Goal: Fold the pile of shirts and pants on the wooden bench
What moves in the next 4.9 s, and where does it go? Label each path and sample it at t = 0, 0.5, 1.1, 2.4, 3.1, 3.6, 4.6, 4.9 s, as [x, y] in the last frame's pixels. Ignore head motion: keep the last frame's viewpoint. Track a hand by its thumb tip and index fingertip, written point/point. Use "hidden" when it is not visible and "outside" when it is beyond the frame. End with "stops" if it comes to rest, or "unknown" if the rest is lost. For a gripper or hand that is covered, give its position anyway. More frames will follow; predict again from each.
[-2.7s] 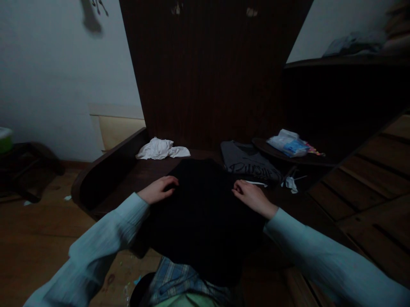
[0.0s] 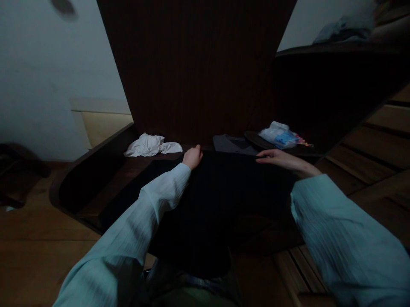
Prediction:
black T-shirt with pink lettering: [195, 206] [188, 216] [184, 216] [189, 217] [184, 217] stops
left hand: [202, 154]/[202, 152] [199, 166]/[198, 164] [203, 176]/[209, 169] [207, 173]/[203, 170] [153, 180]/[152, 174] [158, 183]/[153, 175] stops
right hand: [254, 161]/[254, 161] [226, 186]/[222, 182] [225, 231]/[219, 229] [240, 217]/[228, 209] [219, 189]/[216, 182] [209, 189]/[208, 181] [213, 187]/[217, 178] [221, 208]/[219, 193]

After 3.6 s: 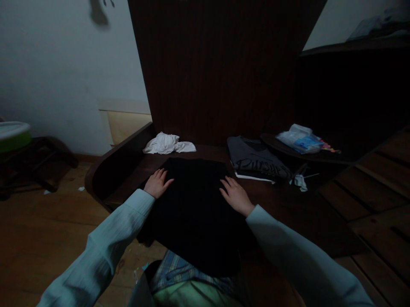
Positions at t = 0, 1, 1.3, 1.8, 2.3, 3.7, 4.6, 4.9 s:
black T-shirt with pink lettering: [197, 213] [196, 213] [196, 213] [197, 213] [196, 213] [206, 217] [196, 214] [197, 213]
left hand: [172, 179]/[168, 171] [172, 180]/[167, 171] [173, 180]/[167, 171] [173, 180]/[166, 171] [173, 180]/[166, 171] [190, 177]/[180, 169] [172, 182]/[172, 173] [170, 180]/[169, 176]
right hand: [221, 189]/[221, 181] [225, 187]/[230, 178] [233, 208]/[232, 193] [251, 221]/[239, 214] [262, 220]/[251, 221] [216, 178]/[219, 182] [210, 205]/[215, 199] [219, 204]/[217, 205]

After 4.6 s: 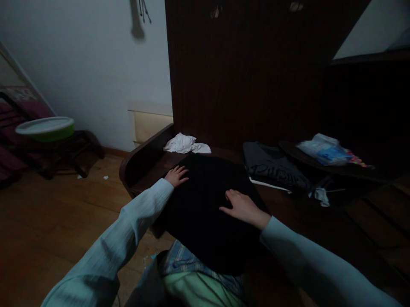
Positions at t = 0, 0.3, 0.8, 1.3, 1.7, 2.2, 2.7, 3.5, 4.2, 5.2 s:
black T-shirt with pink lettering: [208, 211] [209, 211] [208, 208] [200, 211] [197, 210] [195, 210] [191, 210] [188, 207] [201, 211] [207, 209]
left hand: [187, 179]/[188, 171] [186, 177]/[185, 173] [172, 190]/[175, 187] [173, 188]/[172, 187] [170, 189]/[165, 187] [163, 180]/[160, 182] [160, 169]/[156, 169] [139, 177]/[141, 170] [170, 179]/[169, 174] [187, 167]/[187, 161]
right hand: [223, 204]/[227, 200] [231, 204]/[229, 205] [233, 210]/[237, 213] [189, 176]/[193, 175] [186, 171]/[189, 171] [181, 159]/[183, 161] [177, 160]/[181, 166] [168, 144]/[166, 144] [204, 185]/[203, 179] [235, 186]/[233, 178]

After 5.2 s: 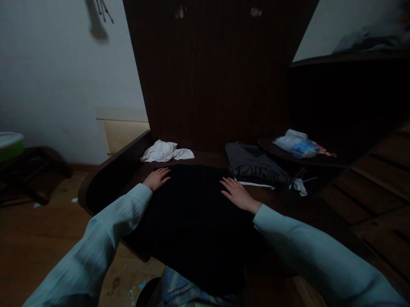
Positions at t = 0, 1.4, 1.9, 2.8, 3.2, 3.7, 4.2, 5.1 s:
black T-shirt with pink lettering: [195, 222] [195, 221] [191, 220] [196, 227] [193, 227] [184, 232] [200, 223] [196, 214]
left hand: [169, 177]/[170, 170] [173, 170]/[173, 162] [160, 179]/[157, 172] [181, 193]/[182, 184] [157, 220]/[146, 217] [142, 235]/[134, 231] [190, 244]/[192, 226] [182, 185]/[181, 177]
right hand: [222, 191]/[219, 182] [205, 179]/[204, 180] [203, 180]/[206, 183] [179, 178]/[181, 192] [178, 180]/[177, 184] [168, 168]/[167, 172] [185, 178]/[185, 169] unknown

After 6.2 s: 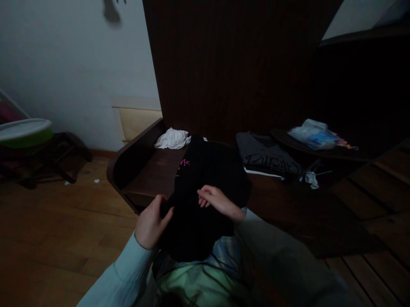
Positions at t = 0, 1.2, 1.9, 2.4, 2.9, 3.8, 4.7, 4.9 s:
black T-shirt with pink lettering: [205, 188] [203, 197] [209, 199] [203, 199] [198, 200] [203, 206] [211, 192] [210, 192]
left hand: [171, 210]/[168, 206] [164, 206]/[161, 207] [195, 203]/[192, 186] [197, 177]/[201, 170] [202, 165]/[204, 159] [201, 161]/[201, 157] [195, 151]/[195, 144] [200, 153]/[202, 146]
right hand: [196, 189]/[198, 196] [186, 249]/[184, 239] [246, 175]/[247, 173] [227, 163]/[227, 160] [204, 185]/[206, 172] [248, 221]/[241, 215] [235, 238]/[224, 231] [229, 203]/[223, 193]

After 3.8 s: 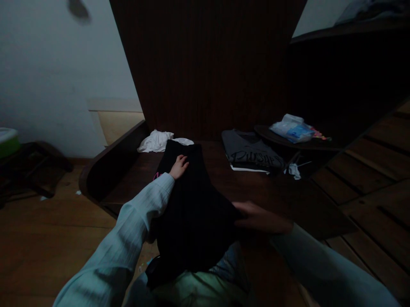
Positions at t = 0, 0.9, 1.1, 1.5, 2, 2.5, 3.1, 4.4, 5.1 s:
black T-shirt with pink lettering: [191, 209] [199, 193] [198, 194] [195, 195] [191, 196] [191, 192] [195, 188] [195, 180] [194, 173]
left hand: [188, 162]/[188, 158] [182, 152]/[182, 145] [186, 154]/[188, 146] [196, 164]/[195, 157] [172, 179]/[172, 171] [187, 198]/[186, 187] [192, 165]/[190, 157] [189, 167]/[187, 158] [171, 176]/[172, 175]
right hand: [235, 221]/[228, 215] [223, 239]/[212, 233] [216, 204]/[210, 193] [210, 204]/[207, 188] [209, 185]/[207, 180] [194, 204]/[195, 189] [193, 166]/[197, 158] [196, 174]/[197, 165] [208, 176]/[206, 168]

